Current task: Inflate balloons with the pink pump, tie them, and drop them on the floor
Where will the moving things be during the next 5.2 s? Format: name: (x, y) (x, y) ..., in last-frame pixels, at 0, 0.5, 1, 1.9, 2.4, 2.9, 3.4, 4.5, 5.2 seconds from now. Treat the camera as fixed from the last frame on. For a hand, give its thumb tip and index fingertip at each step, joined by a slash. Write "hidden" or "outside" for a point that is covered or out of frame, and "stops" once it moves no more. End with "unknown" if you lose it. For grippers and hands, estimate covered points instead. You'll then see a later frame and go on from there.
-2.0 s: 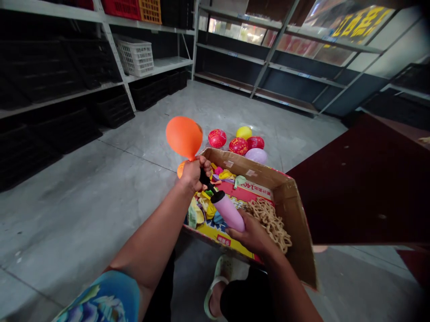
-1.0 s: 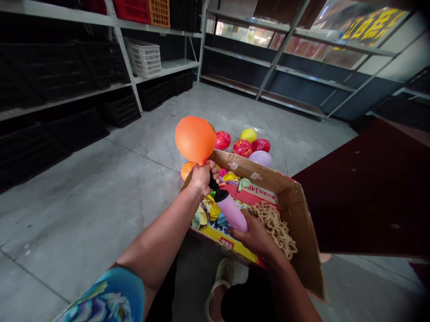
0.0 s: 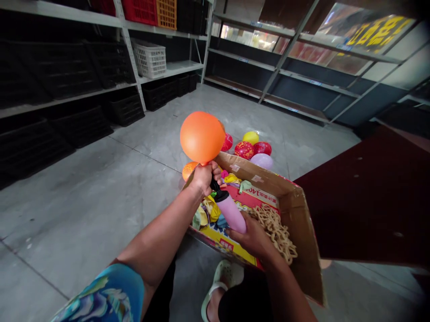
orange balloon: (202, 137) (176, 131) (190, 135) (189, 136) (194, 139) (175, 131) (202, 137) (196, 133) (186, 136)
pink hand pump: (228, 209) (237, 219) (231, 213) (235, 215) (236, 213) (244, 223) (232, 211) stops
left hand: (217, 170)/(210, 168) (205, 162)/(198, 161) (214, 167)/(207, 165) (215, 168)/(208, 168) (220, 170)/(212, 172) (206, 162)/(198, 162) (220, 171)/(213, 172) (214, 168)/(208, 167) (214, 170)/(208, 168)
right hand: (228, 230)/(229, 219) (242, 241)/(238, 228) (235, 236)/(233, 223) (240, 237)/(237, 226) (239, 235)/(237, 224) (253, 247)/(243, 230) (233, 232)/(232, 222) stops

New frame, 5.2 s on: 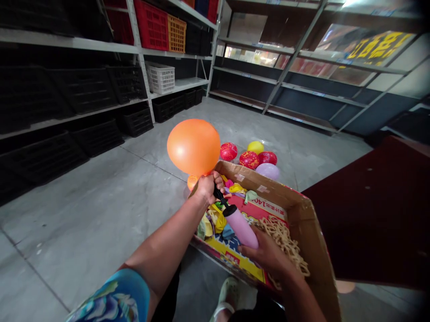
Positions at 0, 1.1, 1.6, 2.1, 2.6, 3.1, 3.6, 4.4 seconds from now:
orange balloon: (193, 147) (206, 144) (189, 140) (206, 144) (190, 142) (203, 143) (195, 144) (180, 142)
pink hand pump: (239, 224) (238, 221) (252, 235) (237, 224) (248, 233) (245, 230) (245, 229) (252, 239)
left hand: (220, 179)/(214, 178) (224, 180)/(218, 180) (214, 174)/(208, 173) (222, 180)/(216, 179) (215, 177)/(209, 176) (220, 178)/(215, 178) (219, 179)/(213, 178) (212, 175)/(207, 174)
right hand: (241, 247)/(238, 232) (239, 245)/(239, 235) (259, 262)/(250, 241) (242, 249)/(238, 233) (254, 258)/(246, 238) (252, 257)/(244, 238) (248, 254)/(244, 236) (262, 267)/(251, 246)

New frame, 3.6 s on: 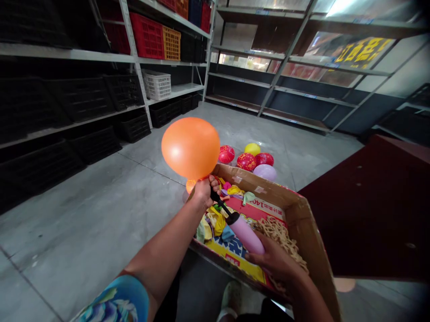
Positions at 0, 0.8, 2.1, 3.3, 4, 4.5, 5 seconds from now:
orange balloon: (191, 148) (176, 147) (190, 145) (212, 156) (246, 161) (274, 178) (317, 203)
pink hand pump: (243, 231) (251, 240) (241, 230) (242, 230) (247, 266) stops
left hand: (215, 181)/(210, 181) (209, 178)/(204, 177) (216, 182)/(211, 181) (232, 192)/(227, 196) (234, 198)/(232, 199) unknown
right hand: (246, 254)/(242, 238) (261, 267)/(250, 247) (248, 256)/(241, 241) (232, 219)/(229, 214) (233, 221)/(227, 214) unknown

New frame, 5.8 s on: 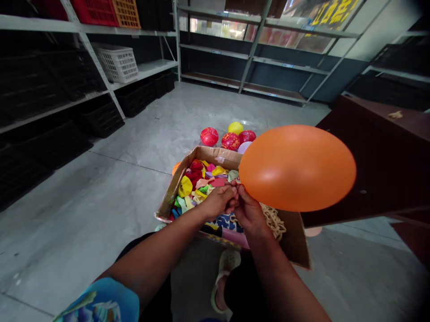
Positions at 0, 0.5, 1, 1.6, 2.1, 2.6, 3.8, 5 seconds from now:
orange balloon: (297, 168) (232, 141) (191, 119) (201, 129) (210, 146) (211, 146) (237, 160) (225, 141)
short beige tie string: hidden hidden hidden (244, 188) (233, 178) (211, 183) (191, 159) (213, 183)
left hand: (239, 188)/(235, 199) (217, 169)/(217, 172) (201, 158)/(203, 159) (202, 157)/(205, 161) (209, 165)/(211, 170) (211, 168)/(210, 172) (221, 181)/(217, 184) (209, 177)/(208, 180)
right hand: (238, 187)/(235, 186) (228, 201)/(224, 193) (251, 200)/(252, 202) (246, 185)/(250, 189) (235, 173)/(237, 176) (219, 180)/(212, 178) (192, 153)/(193, 141) (214, 183)/(217, 189)

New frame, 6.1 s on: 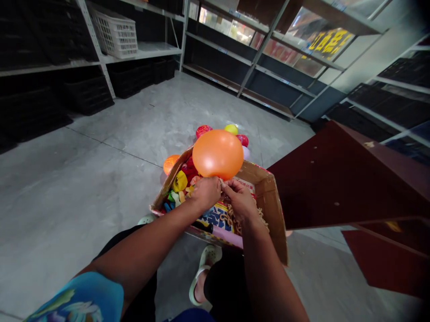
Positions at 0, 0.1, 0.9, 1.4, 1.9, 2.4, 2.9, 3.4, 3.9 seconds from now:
orange balloon: (218, 155) (230, 151) (227, 158) (229, 152) (229, 155) (253, 152) (268, 159) (257, 159) (232, 154)
left hand: (221, 181)/(218, 188) (221, 182)/(219, 188) (225, 183)/(222, 191) (224, 183)/(223, 192) (225, 182)/(222, 191) (231, 189)/(228, 197) (234, 203)/(236, 199) (231, 196)/(234, 190) (223, 191)/(225, 185)
right hand: (222, 183)/(224, 188) (223, 183)/(225, 189) (228, 185)/(231, 187) (227, 186)/(230, 188) (231, 186)/(234, 187) (236, 183)/(241, 179) (236, 183)/(236, 173) (231, 184)/(229, 180) (223, 184)/(223, 185)

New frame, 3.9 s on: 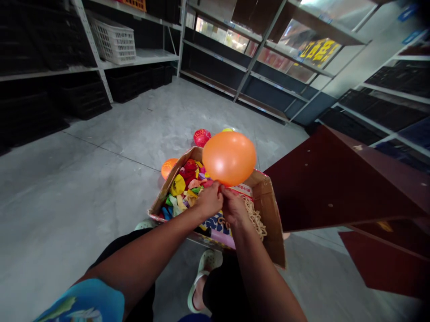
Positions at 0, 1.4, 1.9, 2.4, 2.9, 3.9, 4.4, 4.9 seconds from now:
pink hand pump: (222, 238) (222, 238) (222, 238) (224, 239) (223, 214) (220, 211) (217, 210) (219, 206)
pale pink balloon: (193, 184) hidden (192, 175) (195, 170) (174, 160) (184, 168) (182, 166) (152, 137)
left hand: (221, 194)/(222, 189) (206, 173)/(211, 182) (208, 173)/(210, 171) (200, 161)/(201, 161) (190, 159)/(190, 154) (205, 166)/(201, 163) (198, 157)/(198, 168) (181, 153)/(177, 146)
right hand: (221, 188)/(220, 188) (213, 175)/(213, 175) (214, 197)/(215, 195) (224, 244)/(219, 239) (223, 218)/(220, 210) (216, 211)/(215, 205) (214, 214)/(212, 202) (223, 230)/(223, 214)

